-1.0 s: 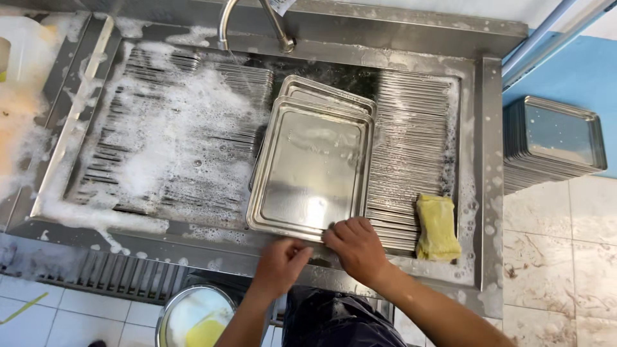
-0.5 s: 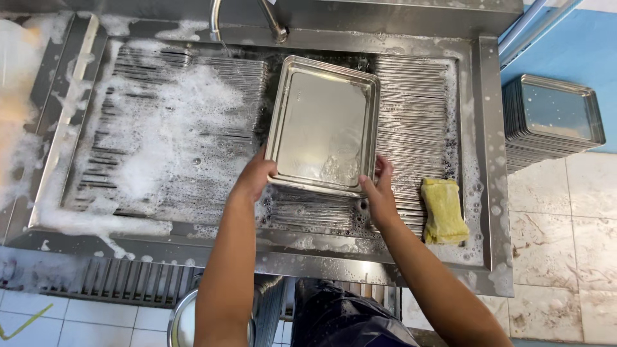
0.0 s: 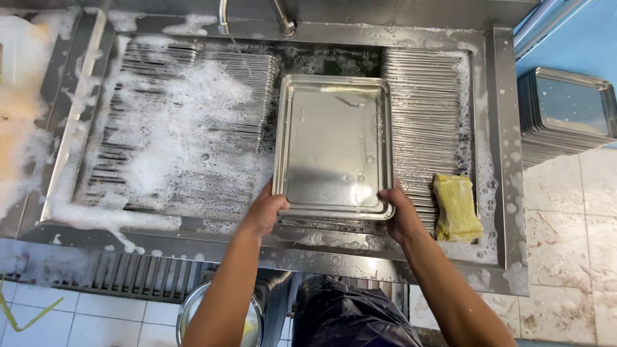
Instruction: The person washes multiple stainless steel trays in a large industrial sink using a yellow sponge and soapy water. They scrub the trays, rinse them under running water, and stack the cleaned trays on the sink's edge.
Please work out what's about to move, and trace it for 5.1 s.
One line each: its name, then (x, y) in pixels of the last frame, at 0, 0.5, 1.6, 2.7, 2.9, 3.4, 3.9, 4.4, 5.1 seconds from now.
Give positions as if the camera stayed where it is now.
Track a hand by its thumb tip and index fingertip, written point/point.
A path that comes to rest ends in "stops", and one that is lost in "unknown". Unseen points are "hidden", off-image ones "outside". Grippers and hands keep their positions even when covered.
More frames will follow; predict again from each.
stack of stainless steel trays: (334, 147) (357, 128) (335, 134) (338, 142) (362, 144) (397, 137) (383, 127) (403, 159) (453, 137)
yellow sponge: (456, 207) (456, 207) (456, 207) (456, 207) (456, 207) (479, 219) (499, 229) (514, 170) (254, 305)
left hand: (285, 204)/(291, 179) (333, 195)/(300, 172) (338, 189)/(310, 164) (355, 205)/(316, 175) (392, 214)/(371, 171) (423, 200)/(417, 186) (329, 124)/(314, 100) (344, 178)/(347, 152) (245, 292)/(233, 286)
right hand: (382, 198)/(382, 179) (416, 195)/(436, 150) (347, 212)/(398, 164) (363, 220)/(433, 188) (439, 196)/(473, 163) (429, 211)/(453, 195) (526, 229)/(516, 214) (509, 177)/(505, 165) (276, 308)/(264, 286)

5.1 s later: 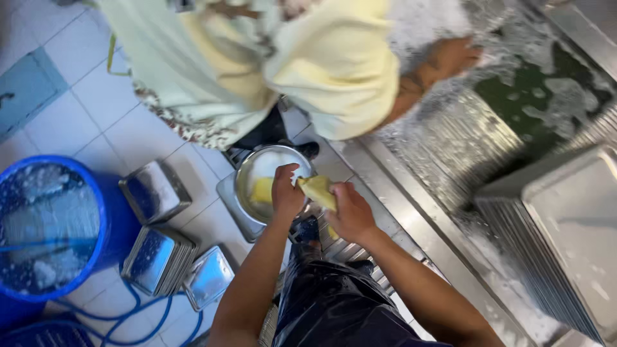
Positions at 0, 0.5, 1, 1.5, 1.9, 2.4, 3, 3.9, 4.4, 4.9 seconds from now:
stack of stainless steel trays: (564, 246) (564, 246) (564, 246) (523, 241) (548, 288) (565, 288) outside outside outside outside
yellow sponge: (319, 193) (277, 178) (422, 208) outside outside outside outside outside outside outside
stainless steel tray: hidden hidden hidden (575, 261) (595, 304) (581, 290) outside outside outside outside
left hand: (304, 179)/(300, 166) (293, 196)/(284, 187) (389, 202)/(388, 180) (555, 197)/(585, 167) (595, 212)/(610, 192) outside (590, 327)/outside outside (601, 225)/(600, 218) (606, 232)/outside
right hand: (325, 212)/(334, 189) (297, 185)/(299, 177) (377, 233)/(401, 202) outside (556, 274)/(592, 243) (550, 298)/(561, 267) (614, 346)/outside outside (554, 279)/(557, 251) (541, 292)/(553, 274)

